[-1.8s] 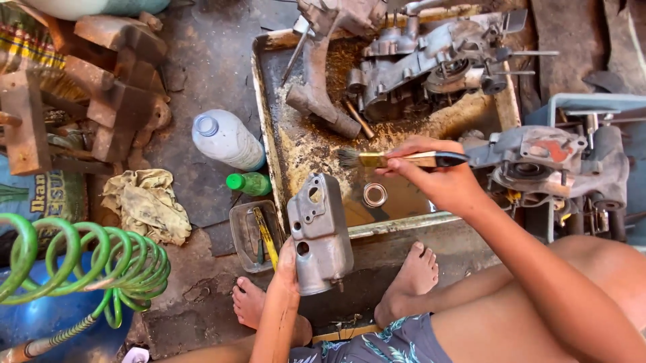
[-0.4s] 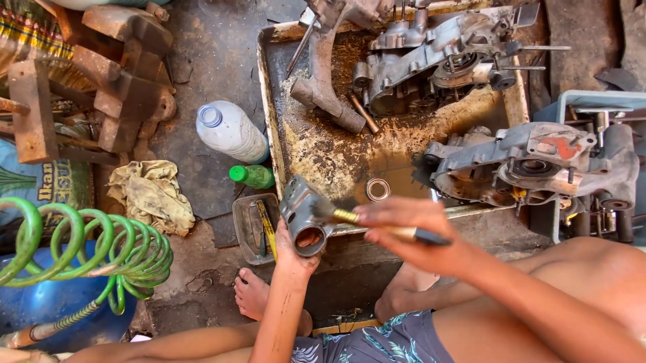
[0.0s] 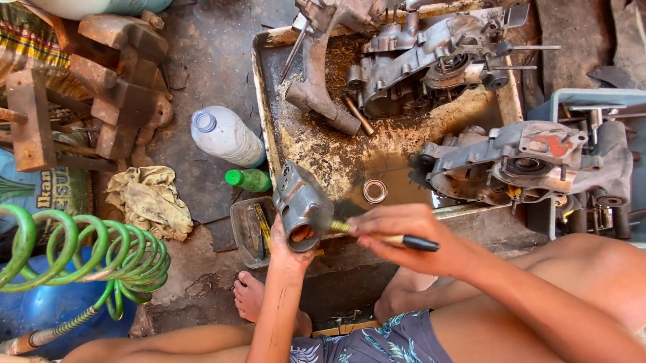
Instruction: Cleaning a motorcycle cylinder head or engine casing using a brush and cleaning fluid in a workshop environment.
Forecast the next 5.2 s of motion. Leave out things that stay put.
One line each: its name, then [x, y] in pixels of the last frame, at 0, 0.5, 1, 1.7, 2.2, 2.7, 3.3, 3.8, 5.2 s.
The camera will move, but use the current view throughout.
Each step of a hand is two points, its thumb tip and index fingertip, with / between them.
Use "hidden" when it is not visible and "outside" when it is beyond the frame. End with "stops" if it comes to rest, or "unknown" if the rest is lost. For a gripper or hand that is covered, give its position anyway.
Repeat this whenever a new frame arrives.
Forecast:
gray metal engine housing: [302, 207] [304, 202] [301, 204] [292, 205] [309, 199] [318, 195] [334, 207] [328, 205] [326, 199]
paintbrush with black-tipped handle: [376, 234] [384, 189] [392, 182] [366, 227] [372, 206] [376, 205] [379, 169] [378, 182] [363, 226]
left hand: [275, 201]/[286, 222] [289, 204]/[300, 195] [277, 204]/[288, 216] [271, 206]/[281, 209] [293, 190]/[289, 193] [283, 192]/[304, 179] [279, 206]/[322, 193] [280, 210]/[316, 197] [314, 217]/[319, 202]
right hand: [363, 240]/[354, 241] [374, 194]/[369, 194] [378, 185]/[377, 185] [360, 232]/[359, 233] [361, 209]/[351, 204] [362, 213]/[354, 207] [367, 175]/[361, 167] [372, 186]/[369, 189] [356, 244]/[355, 243]

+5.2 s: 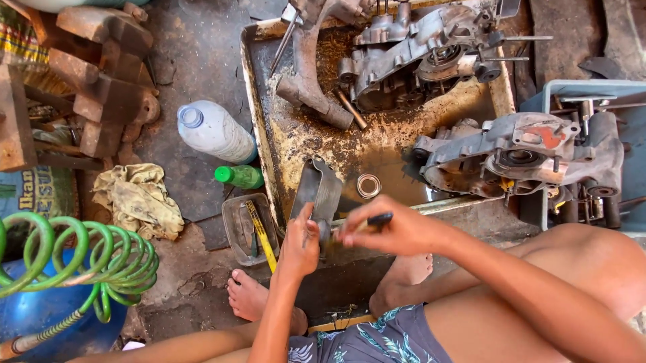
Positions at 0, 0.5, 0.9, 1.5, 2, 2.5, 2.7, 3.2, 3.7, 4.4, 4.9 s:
gray metal engine housing: [319, 199] [326, 206] [325, 201] [327, 196] [339, 208] [338, 206] [341, 210] [339, 215] [338, 208] [329, 204] [335, 208]
paintbrush with black-tipped handle: [356, 226] [361, 200] [364, 189] [382, 185] [395, 191] [382, 173] [386, 191] [351, 214] [349, 216] [356, 201] [359, 188]
left hand: [306, 217]/[311, 201] [344, 240]/[339, 228] [342, 235]/[341, 225] [336, 226]/[338, 216] [323, 216]/[311, 192] [324, 220]/[326, 213] [324, 219]/[327, 214] [314, 211]/[326, 211] [314, 209]/[321, 205] [306, 207]/[305, 200] [315, 211]/[315, 203]
right hand: [349, 244]/[349, 243] [353, 205]/[348, 202] [353, 189]/[355, 191] [354, 195]/[368, 189] [363, 195]/[362, 194] [378, 183]/[376, 179] [385, 175]/[372, 188] [344, 219]/[340, 219] [347, 227]/[345, 223] [351, 209]/[355, 206] [344, 198]/[355, 202]

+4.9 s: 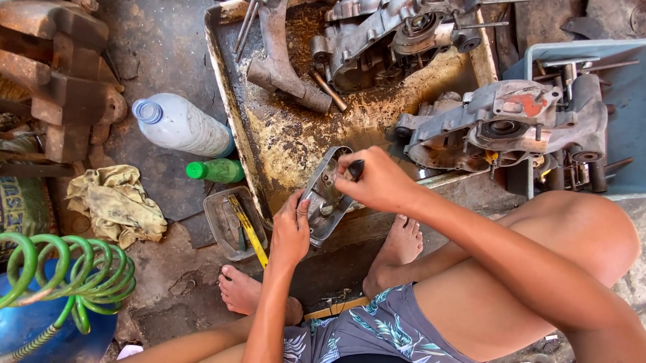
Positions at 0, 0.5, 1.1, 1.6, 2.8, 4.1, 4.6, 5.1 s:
gray metal engine housing: [326, 196] [324, 194] [322, 193] [322, 190] [314, 175] [309, 185] [314, 190] [317, 193]
paintbrush with black-tipped handle: [349, 173] [336, 188] [337, 184] [336, 188] [326, 215] [327, 185] [330, 188] [333, 181]
left hand: [305, 199]/[306, 191] [292, 197]/[304, 191] [292, 199]/[305, 192] [285, 200]/[302, 195] [296, 201]/[288, 187] [280, 197]/[285, 184] [289, 200]/[294, 188] [290, 201]/[296, 190]
right hand: [334, 184]/[346, 188] [333, 195]/[336, 191] [332, 191]/[331, 184] [328, 191]/[329, 189] [328, 230]/[329, 224] [327, 190]/[323, 184] [330, 188]/[325, 183] [335, 176]/[328, 170]

